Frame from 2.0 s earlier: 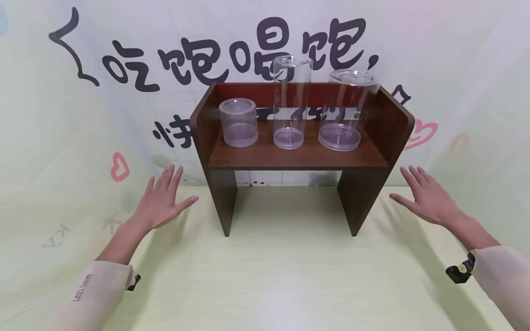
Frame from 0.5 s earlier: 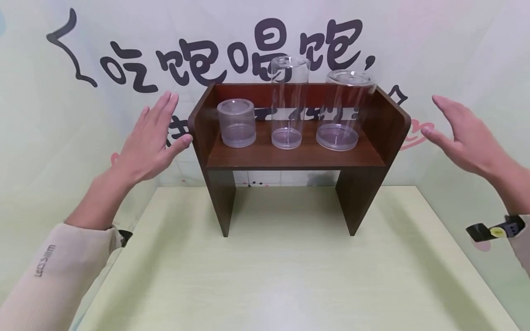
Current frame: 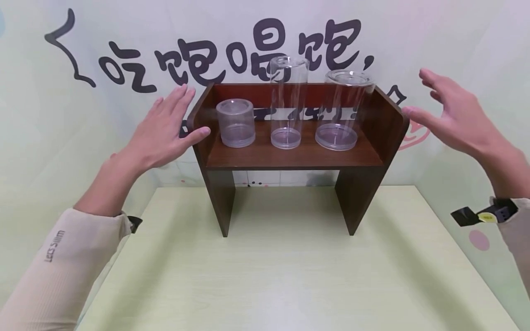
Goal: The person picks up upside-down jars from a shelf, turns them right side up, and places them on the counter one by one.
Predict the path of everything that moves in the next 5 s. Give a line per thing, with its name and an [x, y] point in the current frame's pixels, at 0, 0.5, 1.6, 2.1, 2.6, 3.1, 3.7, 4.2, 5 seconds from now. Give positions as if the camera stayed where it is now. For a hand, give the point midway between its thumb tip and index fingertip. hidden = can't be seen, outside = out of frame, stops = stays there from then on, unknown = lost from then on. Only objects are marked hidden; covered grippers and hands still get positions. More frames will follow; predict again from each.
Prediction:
wide clear plastic jar: [342, 110] [342, 110] [342, 110] [342, 110] [344, 109] [349, 105] [356, 117] [350, 136] [319, 185]
left hand: [194, 109] [203, 107] [212, 110] unknown
right hand: [406, 90] [372, 77] [338, 78] [334, 85] [339, 82] [347, 77] [357, 91] [365, 112] [341, 162]

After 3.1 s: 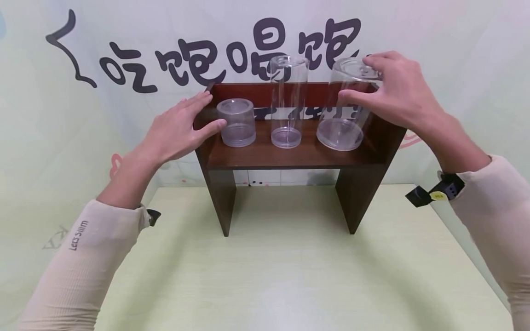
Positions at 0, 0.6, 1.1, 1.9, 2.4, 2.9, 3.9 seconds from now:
wide clear plastic jar: [349, 104] [356, 116] [350, 135] [320, 184] [304, 201] [295, 209] [255, 230]
left hand: [211, 108] [206, 100] [221, 128] [274, 199] [269, 208] [263, 210] [240, 219]
right hand: [347, 76] [357, 90] [365, 111] [341, 161] [322, 191] [315, 203] [355, 147]

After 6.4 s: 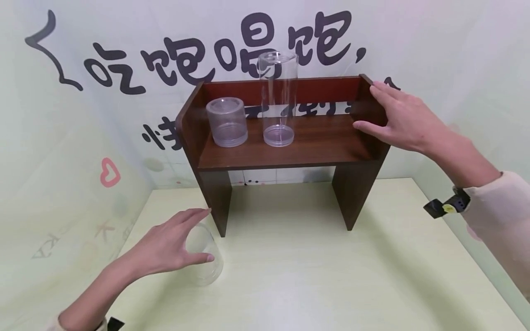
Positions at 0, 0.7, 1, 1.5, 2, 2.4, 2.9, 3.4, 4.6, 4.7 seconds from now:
tall narrow clear jar: [278, 98] [278, 98] [278, 98] [278, 98] [278, 98] [278, 98] [278, 96] [277, 92] [265, 160] [265, 168]
left hand: [205, 232] [230, 168] [237, 125] [252, 83] [262, 70] [274, 69] [272, 71] [265, 67] [227, 141] [223, 150]

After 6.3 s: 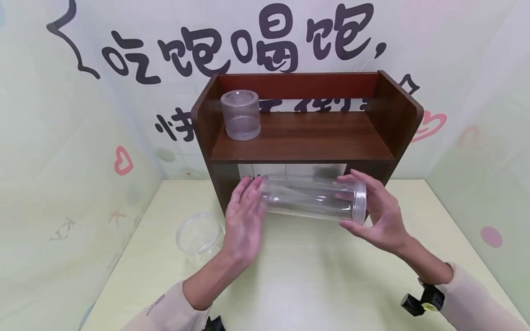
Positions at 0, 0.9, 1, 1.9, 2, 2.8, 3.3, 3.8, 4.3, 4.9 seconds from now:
tall narrow clear jar: [311, 198] [344, 207] [348, 209] [369, 229] [373, 229] [382, 239] stops
left hand: [246, 182] [230, 137] [227, 129] [218, 98] [219, 98] [219, 105] [221, 107] [220, 107] [219, 101] [215, 95]
right hand: [337, 197] [348, 201] [351, 201] [368, 215] [369, 217] [373, 216] [362, 207] [325, 168] [289, 129] [257, 108]

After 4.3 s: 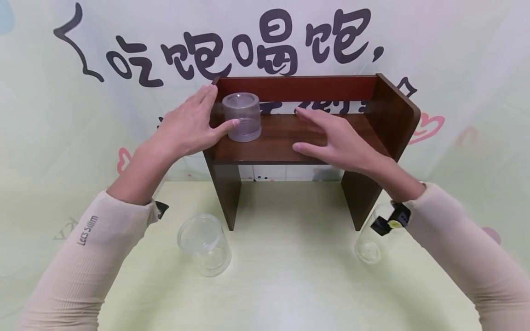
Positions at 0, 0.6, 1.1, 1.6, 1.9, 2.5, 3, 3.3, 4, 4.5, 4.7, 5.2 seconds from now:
short frosted plastic jar: [242, 117] [242, 117] [242, 117] [241, 117] [246, 117] [261, 121] [277, 137] [284, 153] [300, 175] [303, 186] [304, 189] [300, 194]
right hand: [288, 130] [258, 110] [240, 104] [236, 102] [241, 102] [258, 106] [276, 124] [287, 139] [311, 165] [312, 181] [313, 184] [310, 192]

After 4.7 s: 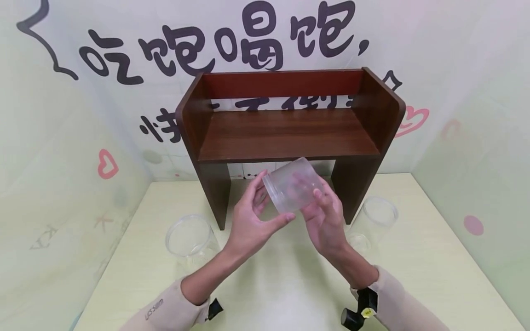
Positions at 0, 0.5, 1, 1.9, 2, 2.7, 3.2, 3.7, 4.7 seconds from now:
short frosted plastic jar: [292, 187] [289, 192] [277, 199] [264, 224] [263, 227] [264, 245] [260, 252] stops
left hand: [272, 191] [269, 196] [259, 201] [254, 218] [255, 220] [257, 235] [257, 245] [260, 249] [222, 208]
right hand: [301, 182] [298, 190] [294, 193] [330, 147] [336, 138] [353, 108] [356, 110] [356, 109] [387, 99]

